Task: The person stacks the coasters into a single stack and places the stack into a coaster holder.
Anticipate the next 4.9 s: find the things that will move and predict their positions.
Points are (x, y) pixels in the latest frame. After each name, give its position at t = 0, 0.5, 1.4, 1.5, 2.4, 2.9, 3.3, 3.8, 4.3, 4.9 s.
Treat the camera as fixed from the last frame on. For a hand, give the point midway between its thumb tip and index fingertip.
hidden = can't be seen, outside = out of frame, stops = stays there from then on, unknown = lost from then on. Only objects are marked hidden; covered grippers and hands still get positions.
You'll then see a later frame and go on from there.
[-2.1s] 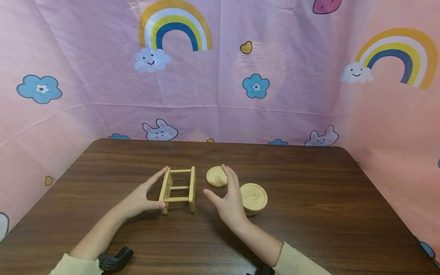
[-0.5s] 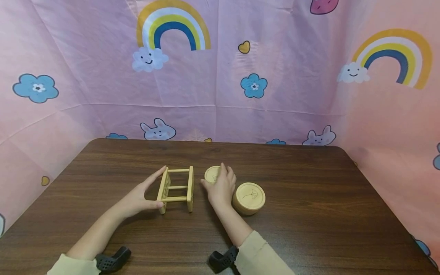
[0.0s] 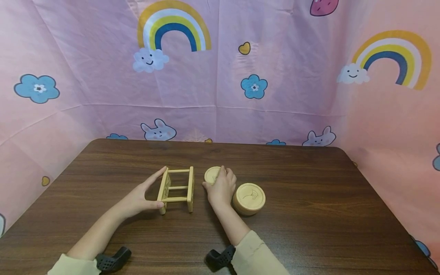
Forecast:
round bamboo coaster: (214, 176) (212, 176) (207, 174) (207, 173) (209, 170) (219, 175) (229, 181) (242, 184) (251, 190) (252, 194)
right hand: (207, 173) (205, 174) (199, 170) (199, 170) (200, 167) (210, 172) (218, 179) (229, 183) (238, 187) (239, 193)

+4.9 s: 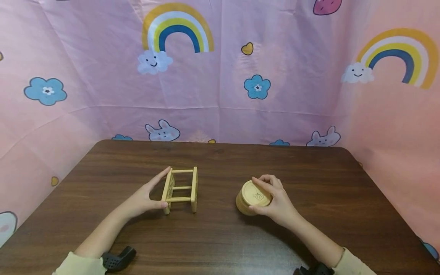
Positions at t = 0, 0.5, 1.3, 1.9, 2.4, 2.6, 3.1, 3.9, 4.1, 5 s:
left hand: (162, 185) (163, 184) (162, 185) (164, 179) (179, 180) (191, 185) (219, 193) (238, 195) (239, 194) (247, 192)
right hand: (243, 193) (242, 194) (242, 193) (252, 195) (257, 200) (258, 202) (256, 203) (250, 204) stops

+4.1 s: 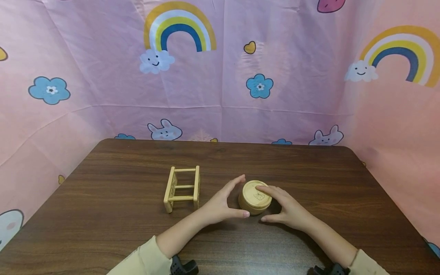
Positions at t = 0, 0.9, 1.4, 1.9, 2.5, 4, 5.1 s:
stack of round bamboo coasters: (255, 199) (256, 198) (255, 197) (254, 195) (251, 192) (257, 186) (260, 188)
left hand: (241, 193) (249, 191) (250, 191) (249, 191) (244, 185) (247, 177) (249, 182)
right hand: (251, 203) (250, 202) (249, 201) (248, 200) (251, 193) (254, 185) (253, 188)

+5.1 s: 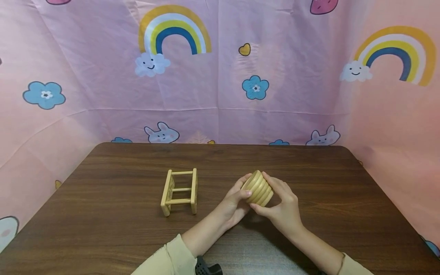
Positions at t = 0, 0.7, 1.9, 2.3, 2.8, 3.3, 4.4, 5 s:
stack of round bamboo coasters: (257, 189) (258, 192) (256, 200) (255, 201) (252, 200) (247, 196) (226, 184) (203, 179)
left hand: (246, 183) (246, 186) (246, 195) (246, 196) (245, 195) (241, 192) (219, 181) (196, 176)
right hand: (250, 189) (250, 192) (246, 201) (245, 202) (242, 201) (236, 199) (215, 189) (193, 185)

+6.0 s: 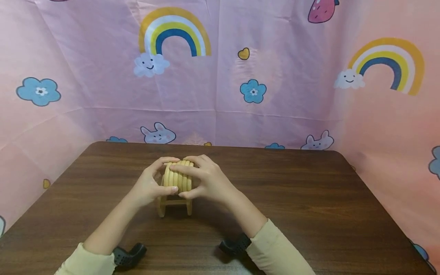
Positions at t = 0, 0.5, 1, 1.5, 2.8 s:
stack of round bamboo coasters: (178, 177) (175, 178) (173, 178) (174, 181) (173, 187)

